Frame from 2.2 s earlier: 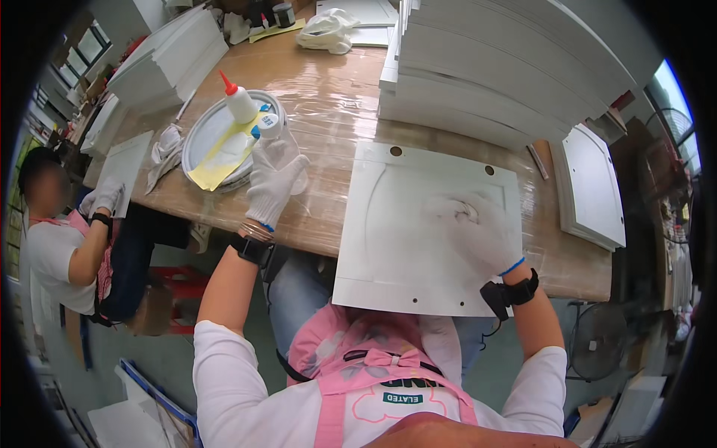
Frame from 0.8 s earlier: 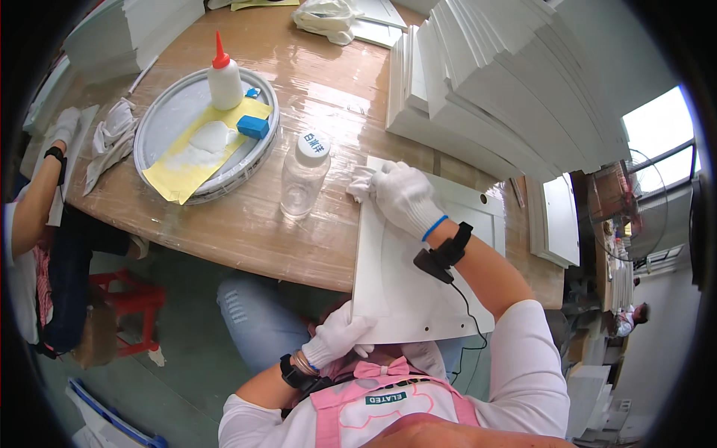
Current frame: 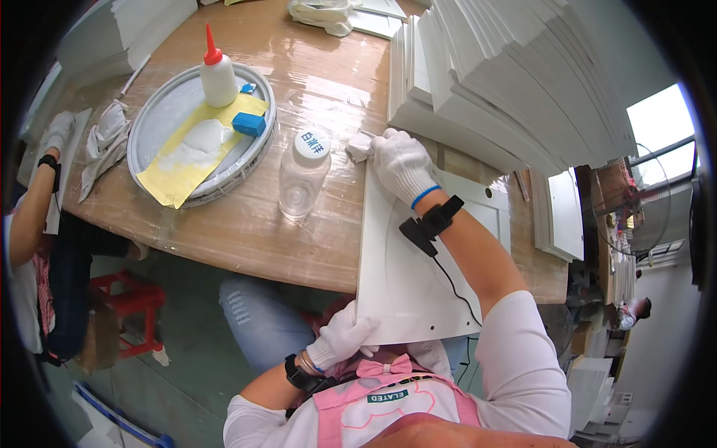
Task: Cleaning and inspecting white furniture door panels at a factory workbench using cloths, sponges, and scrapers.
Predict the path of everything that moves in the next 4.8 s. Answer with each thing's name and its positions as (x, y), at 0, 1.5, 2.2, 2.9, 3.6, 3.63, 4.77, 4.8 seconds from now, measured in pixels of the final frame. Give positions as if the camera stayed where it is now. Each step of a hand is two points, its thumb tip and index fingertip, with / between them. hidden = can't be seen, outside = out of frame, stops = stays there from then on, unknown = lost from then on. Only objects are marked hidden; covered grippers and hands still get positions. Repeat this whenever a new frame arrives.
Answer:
white door panel: (431, 252) (433, 255) (432, 255) (438, 243) (441, 264) (443, 262) (440, 234) (442, 232)
white wiping cloth: (361, 147) (396, 158) (367, 149) (330, 280) (356, 306) (360, 291) (350, 248) (354, 237)
left hand: (375, 317)/(378, 309) (374, 314)/(376, 305) (373, 315)/(376, 304) (363, 307)/(365, 301) (338, 323)/(364, 304) (345, 324)/(366, 304) (361, 302)/(367, 298) (362, 302)/(368, 298)
right hand: (375, 156)/(380, 157) (393, 178)/(396, 180) (381, 154)/(385, 155) (355, 281)/(352, 269) (374, 316)/(375, 303) (375, 305)/(376, 293) (368, 262)/(369, 251) (369, 258)/(370, 248)

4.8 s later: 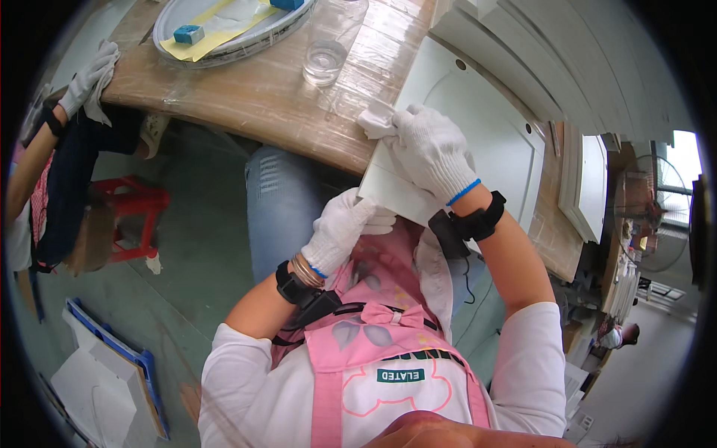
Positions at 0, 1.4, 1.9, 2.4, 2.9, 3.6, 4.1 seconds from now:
white door panel: (473, 140) (449, 155) (468, 148) (483, 175) (482, 174) (483, 184) (469, 176)
white wiping cloth: (378, 123) (400, 85) (476, 162) (549, 259) (531, 228) (521, 136) (546, 165)
left hand: (374, 198)/(381, 199) (383, 217)/(387, 222) (374, 191)/(376, 193) (352, 172)/(357, 171) (341, 172)/(347, 174) (334, 229)/(338, 224) (258, 90)/(239, 78)
right hand: (390, 147)/(393, 139) (399, 116)/(403, 107) (472, 174)/(477, 162) (546, 265)/(552, 259) (526, 236)/(528, 233) (528, 149)/(528, 140) (532, 182)/(535, 170)

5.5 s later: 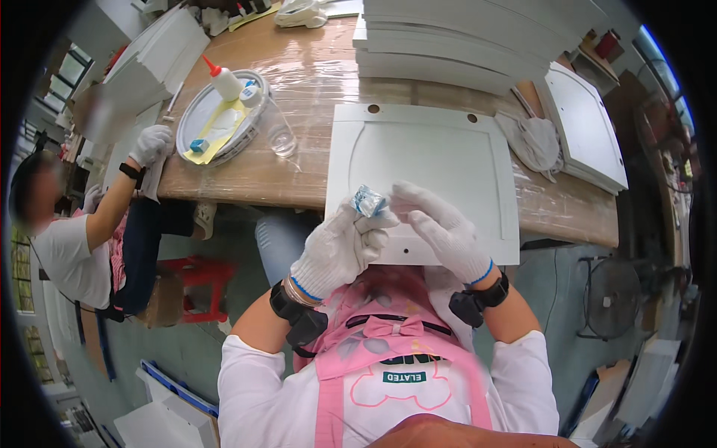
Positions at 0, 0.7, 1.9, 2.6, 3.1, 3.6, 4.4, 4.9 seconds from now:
white door panel: (423, 174) (431, 188) (421, 200) stops
eraser block in blue sleeve: (369, 203) (499, 223) (511, 244) stops
left hand: (339, 197)/(378, 199) (359, 222)/(376, 227) (334, 244)/(330, 234) stops
right hand: (413, 215)/(397, 191) (500, 233)/(504, 216) (511, 256)/(515, 234) (512, 258)/(516, 231) stops

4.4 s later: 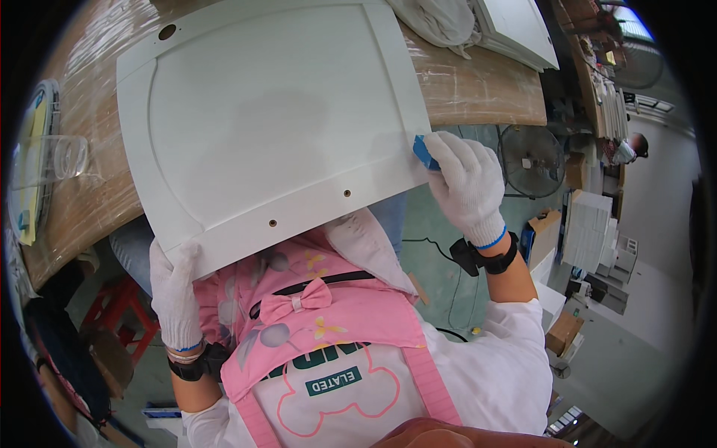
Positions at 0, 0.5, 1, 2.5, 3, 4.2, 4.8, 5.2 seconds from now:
eraser block in blue sleeve: (426, 152) (425, 152) (424, 154) (453, 148) (441, 151) (433, 148) (430, 149) (425, 150)
right hand: (435, 171)/(430, 137) (434, 171)/(430, 138) (433, 173)/(428, 141) (460, 160)/(450, 135) (454, 156)/(440, 141) (445, 154)/(438, 139) (444, 155)/(436, 140) (438, 155)/(430, 141)

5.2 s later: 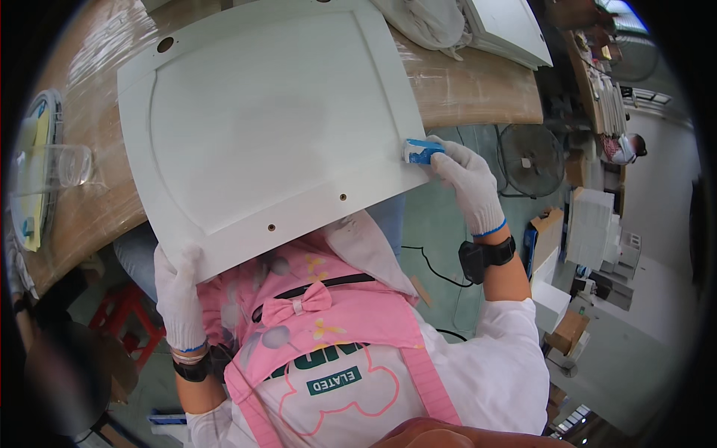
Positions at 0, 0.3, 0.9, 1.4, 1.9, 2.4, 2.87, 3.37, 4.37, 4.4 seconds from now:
white door panel: (271, 129) (270, 121) (235, 129) (235, 129) (235, 129) (235, 129) (235, 129) (235, 129) (271, 112) (271, 116)
clear bottle with white cap: (56, 167) (56, 167) (56, 167) (56, 167) (56, 167) (98, 112) (33, 174) (72, 47) hidden hidden
eraser block in blue sleeve: (422, 152) (437, 142) (412, 116) (103, 196) hidden (40, 130) stops
left hand: (187, 247)/(179, 231) (193, 247)/(187, 229) (159, 268)/(157, 251) (146, 277)/(139, 248) (139, 260)/(143, 242) (134, 269)/(138, 251) (138, 254)/(141, 239) (138, 254)/(140, 240) (170, 221)/(179, 199) (168, 226)/(175, 202)
right hand: (436, 157)/(428, 143) (449, 149)/(440, 134) (426, 126)/(411, 111) (146, 165)/(148, 149) (56, 88)/(68, 74) (64, 105)/(69, 82) unknown

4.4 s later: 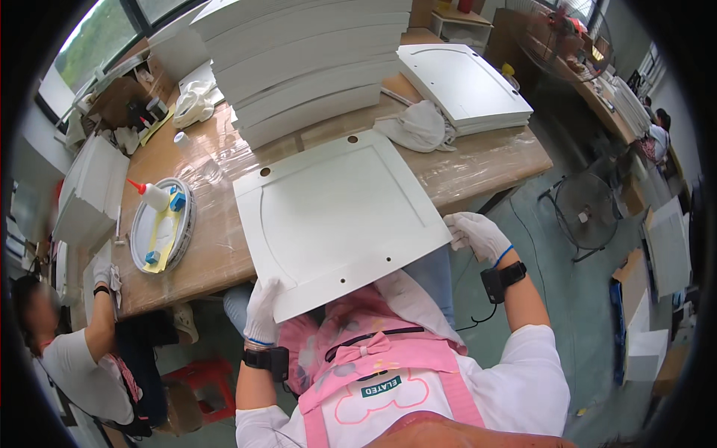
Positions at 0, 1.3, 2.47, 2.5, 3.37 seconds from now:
white door panel: (337, 218) (461, 184) (501, 109) (499, 103) (467, 76)
left hand: (271, 279)/(277, 268) (417, 267)/(423, 239) (293, 205)/(329, 197) (287, 211)/(322, 202) (237, 260)/(256, 243)
right hand: (453, 216)/(445, 223) (514, 241)/(500, 224) (557, 164)/(543, 152) (551, 148)/(540, 137) (440, 96)/(442, 85)

